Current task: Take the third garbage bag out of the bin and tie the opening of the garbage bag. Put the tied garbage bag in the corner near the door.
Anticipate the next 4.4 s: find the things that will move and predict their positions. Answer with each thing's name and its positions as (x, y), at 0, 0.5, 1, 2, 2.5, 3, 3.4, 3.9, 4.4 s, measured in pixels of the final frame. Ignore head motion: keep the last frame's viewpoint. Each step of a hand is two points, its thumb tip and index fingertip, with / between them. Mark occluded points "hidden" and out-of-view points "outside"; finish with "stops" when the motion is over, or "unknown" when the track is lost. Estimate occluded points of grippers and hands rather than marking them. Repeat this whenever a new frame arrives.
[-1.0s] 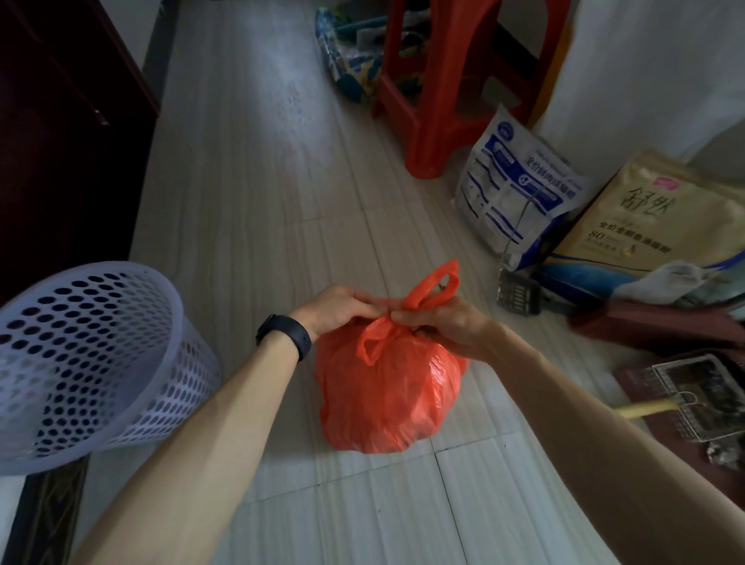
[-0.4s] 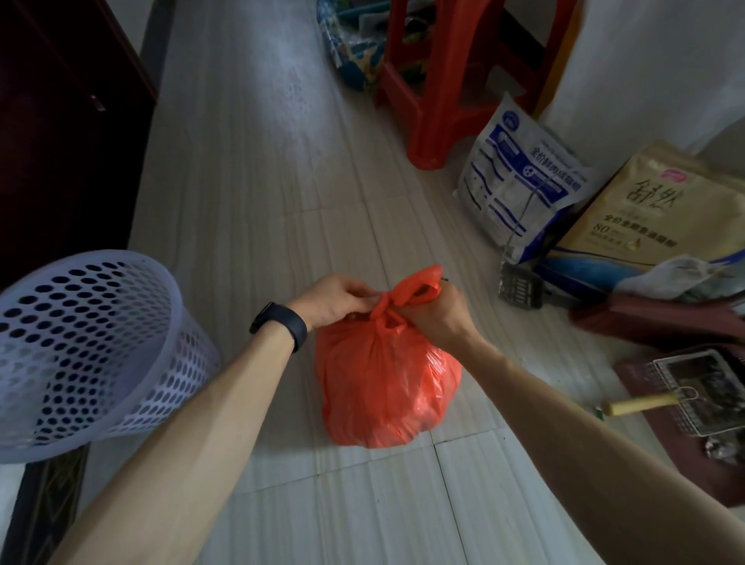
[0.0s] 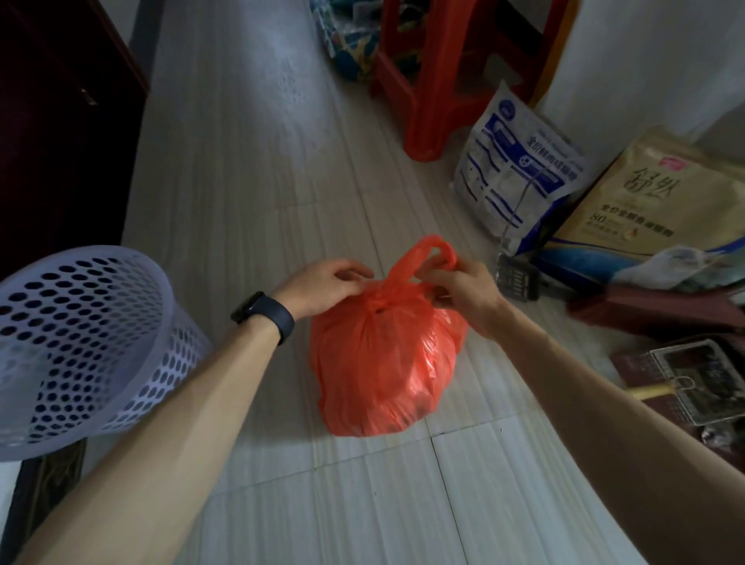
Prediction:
left hand: (374, 288)/(376, 283) (387, 299)/(381, 293) (410, 295)/(388, 266) unknown
right hand: (416, 278)/(419, 273) (436, 251)/(424, 250) (422, 235)/(417, 247) unknown

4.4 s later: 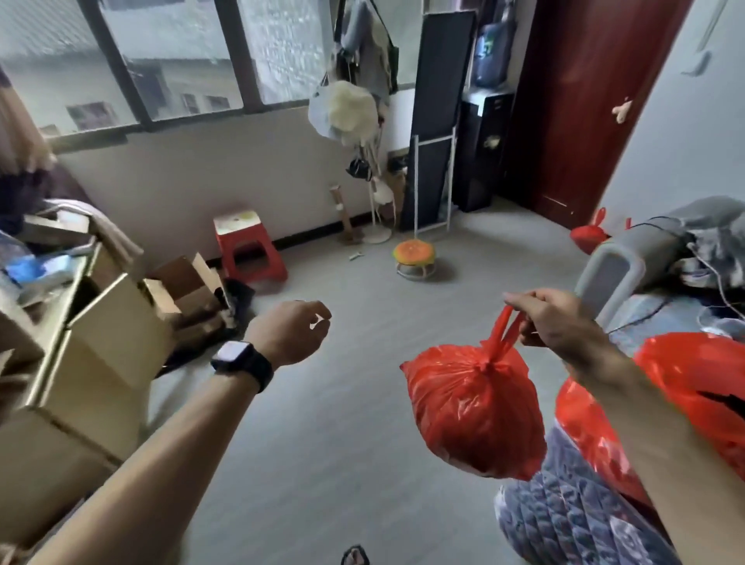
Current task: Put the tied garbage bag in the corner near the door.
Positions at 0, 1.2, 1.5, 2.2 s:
red plastic garbage bag: (476, 408) (531, 137) (553, 128) (609, 154)
left hand: (327, 320)/(333, 317) (502, 118)/(504, 121) (541, 107)/(543, 109) (609, 129)/(616, 129)
right hand: (502, 292)/(506, 313) (559, 110)/(556, 116) (582, 109)/(577, 115) (616, 157)/(619, 152)

